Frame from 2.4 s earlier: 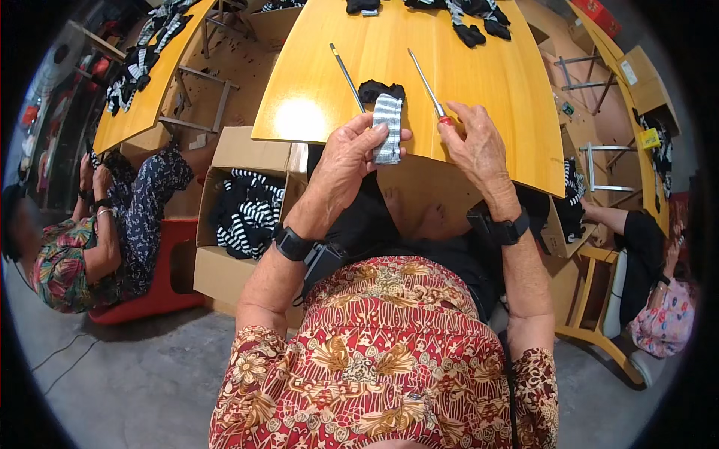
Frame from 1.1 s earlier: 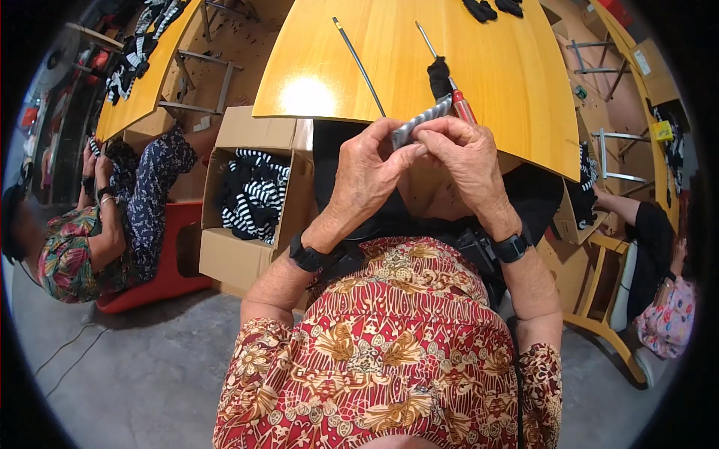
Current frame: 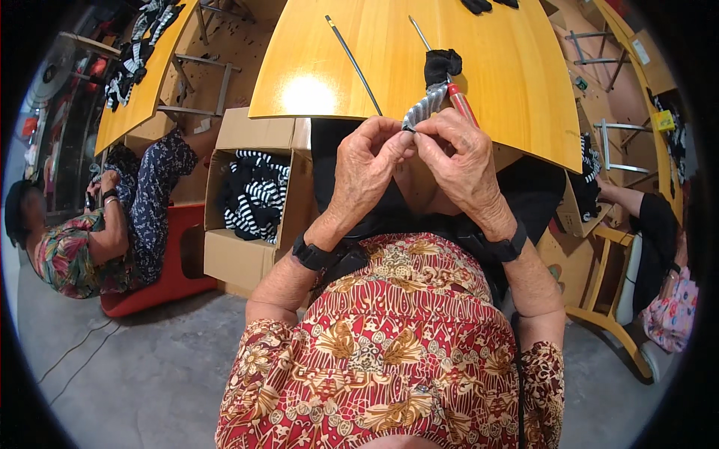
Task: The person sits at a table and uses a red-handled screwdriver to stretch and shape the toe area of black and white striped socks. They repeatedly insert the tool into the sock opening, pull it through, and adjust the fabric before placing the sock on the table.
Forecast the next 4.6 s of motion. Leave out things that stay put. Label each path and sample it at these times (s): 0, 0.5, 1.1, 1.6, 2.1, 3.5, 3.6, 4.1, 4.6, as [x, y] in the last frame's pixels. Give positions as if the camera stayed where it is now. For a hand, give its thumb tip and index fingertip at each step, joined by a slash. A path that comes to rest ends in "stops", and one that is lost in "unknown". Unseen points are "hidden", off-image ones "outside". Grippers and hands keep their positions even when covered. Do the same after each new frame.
black and white striped sock: [434, 92] [432, 100] [418, 95] [409, 94] [409, 89] [393, 102] [398, 107] [399, 93] [402, 107]
left hand: [407, 132]/[407, 132] [407, 129]/[408, 131] [420, 145]/[417, 142] [416, 135]/[410, 127] [409, 141]/[410, 130] [406, 133]/[409, 136] [411, 137]/[412, 140] [401, 121]/[400, 122] [406, 128]/[403, 128]
right hand: [424, 136]/[424, 131] [428, 136]/[425, 136] [433, 135]/[432, 127] [428, 132]/[430, 125] [426, 136]/[424, 129] [420, 122]/[417, 128] [423, 119]/[417, 128] [421, 127]/[422, 131] [432, 125]/[429, 127]

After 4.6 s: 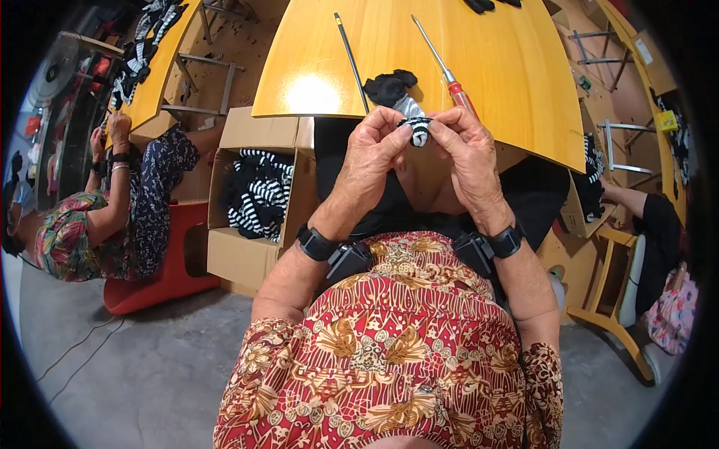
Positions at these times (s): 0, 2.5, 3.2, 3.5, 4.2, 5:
black and white striped sock: [406, 104] [411, 114] [413, 121] [401, 126] [422, 125] [404, 137]
left hand: [409, 126]/[406, 126] [393, 107]/[390, 106] [407, 113]/[404, 109] [406, 123]/[397, 114] [411, 126]/[415, 120] [399, 119]/[398, 122]
right hand: [435, 123]/[432, 125] [426, 116]/[431, 120] [440, 111]/[440, 111] [436, 118]/[432, 120] [426, 106]/[426, 109] [423, 115]/[423, 118]

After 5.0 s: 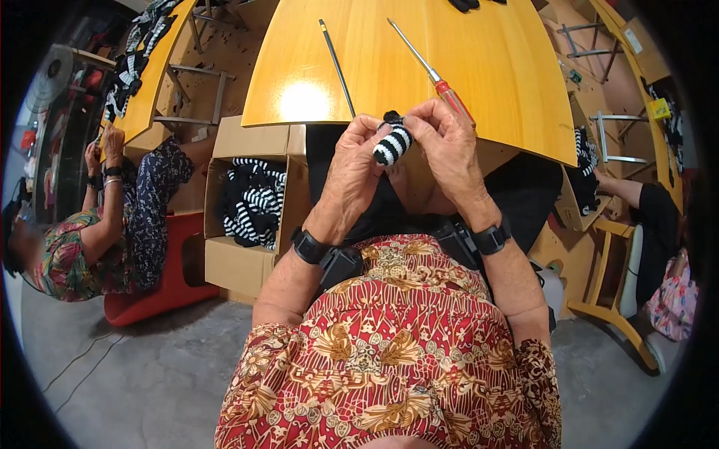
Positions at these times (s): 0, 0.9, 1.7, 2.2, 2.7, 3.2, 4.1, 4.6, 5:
black and white striped sock: [392, 143] [418, 158] [425, 149] [404, 123] [389, 132] [420, 175] [466, 249] [421, 110] [432, 130]
left hand: [386, 125]/[385, 128] [402, 148]/[400, 138] [403, 153]/[416, 124] [366, 128]/[383, 104] [381, 140]/[377, 99] [385, 155]/[387, 151] [432, 273]/[466, 232] [393, 144]/[407, 92] [376, 140]/[382, 111]
right hand: [410, 119]/[411, 122] [403, 108]/[412, 104] [383, 130]/[392, 126] [416, 136]/[407, 102] [423, 128]/[413, 115] [395, 130]/[386, 132] [414, 179]/[408, 176] [434, 141]/[417, 123] [434, 113]/[422, 107]

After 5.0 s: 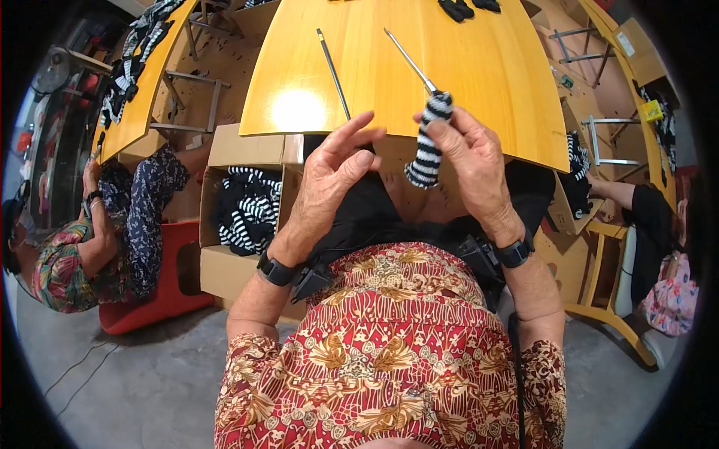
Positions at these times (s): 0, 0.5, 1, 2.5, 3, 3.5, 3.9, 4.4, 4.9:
black and white striped sock: [428, 140] [382, 152] [346, 123] [379, 87] [369, 89] [355, 94] [375, 91] [337, 82] [380, 88]
red-handled screwdriver: [430, 86] [430, 86] [455, 127] [437, 157] [440, 158] [438, 159] [445, 160] [429, 161] [437, 163]
left hand: [373, 150]/[379, 121] [363, 116]/[382, 116] [311, 88]/[329, 91] [371, 50]/[384, 43] [317, 44]/[351, 31] [293, 44]/[345, 19] [357, 49]/[385, 37] [308, 40]/[340, 23] [388, 59]/[390, 44]
right hand: [430, 124]/[418, 117] [420, 124]/[426, 110] [470, 147]/[464, 122] [453, 187]/[447, 155] [456, 183]/[447, 154] [458, 186]/[447, 154] [445, 174]/[439, 147] [448, 197]/[438, 154] [441, 175]/[439, 144]

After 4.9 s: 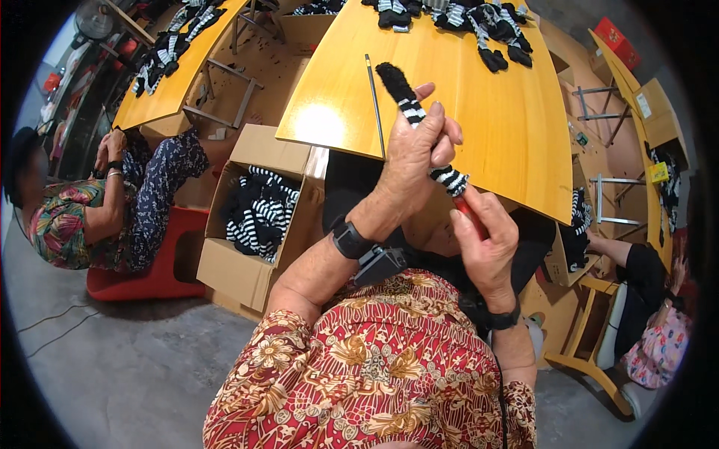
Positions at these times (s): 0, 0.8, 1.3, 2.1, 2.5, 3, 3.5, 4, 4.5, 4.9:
black and white striped sock: [421, 126] [424, 120] [408, 124] [426, 125] [410, 130] [415, 125] [416, 128] [441, 128] [433, 132] [443, 134]
red-handled screwdriver: [460, 201] [455, 191] [464, 192] [470, 200] [456, 197] [451, 192] [456, 194] [474, 199] [462, 199] [482, 199]
left hand: [435, 103]/[436, 88] [413, 93]/[412, 77] [384, 90]/[400, 78] [426, 103]/[407, 70] [366, 86]/[384, 82] [372, 85]/[391, 91] [394, 95]/[405, 94] [407, 97]/[400, 86] [404, 102]/[406, 105] [380, 91]/[389, 78]
right hand: [459, 213]/[463, 185] [458, 215]/[464, 181] [473, 219]/[469, 187] [469, 210]/[468, 186] [462, 219]/[459, 192] [456, 216]/[457, 190] [457, 214]/[459, 187] [475, 211]/[474, 187] [464, 211]/[468, 187] [487, 219]/[486, 191]

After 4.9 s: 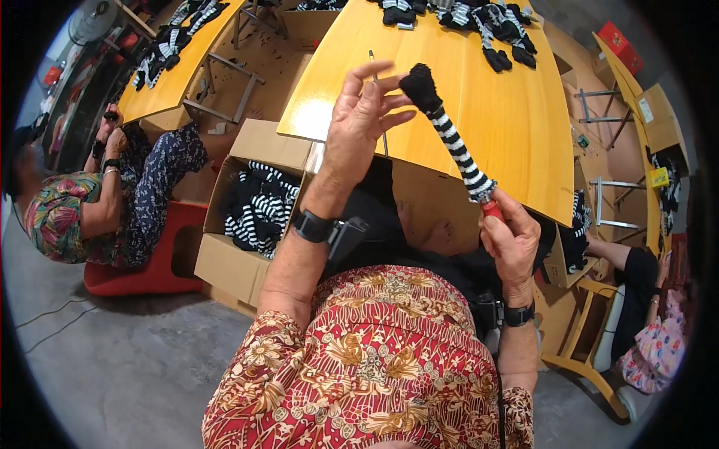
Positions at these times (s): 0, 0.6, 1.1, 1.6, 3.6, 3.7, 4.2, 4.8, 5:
black and white striped sock: [448, 131] [455, 126] [453, 130] [428, 142] [439, 140] [442, 140] [447, 155] [454, 164] [453, 165]
red-handled screwdriver: [485, 199] [483, 204] [479, 208] [467, 214] [471, 210] [468, 210] [487, 219] [492, 231] [492, 232]
left hand: [386, 86]/[396, 73] [402, 98]/[401, 97] [394, 82]/[400, 90] [397, 86]/[402, 85] [413, 105]/[413, 97] [411, 107]/[411, 100] [406, 126]/[405, 84] [420, 141]/[424, 139] [420, 142]/[427, 141]
right hand: [490, 218]/[490, 190] [492, 231]/[485, 200] [479, 235]/[483, 203] [473, 236]/[476, 209] [472, 222]/[480, 202] [468, 226]/[476, 205] [498, 232]/[490, 206] [509, 242]/[497, 214] [508, 245]/[500, 216]

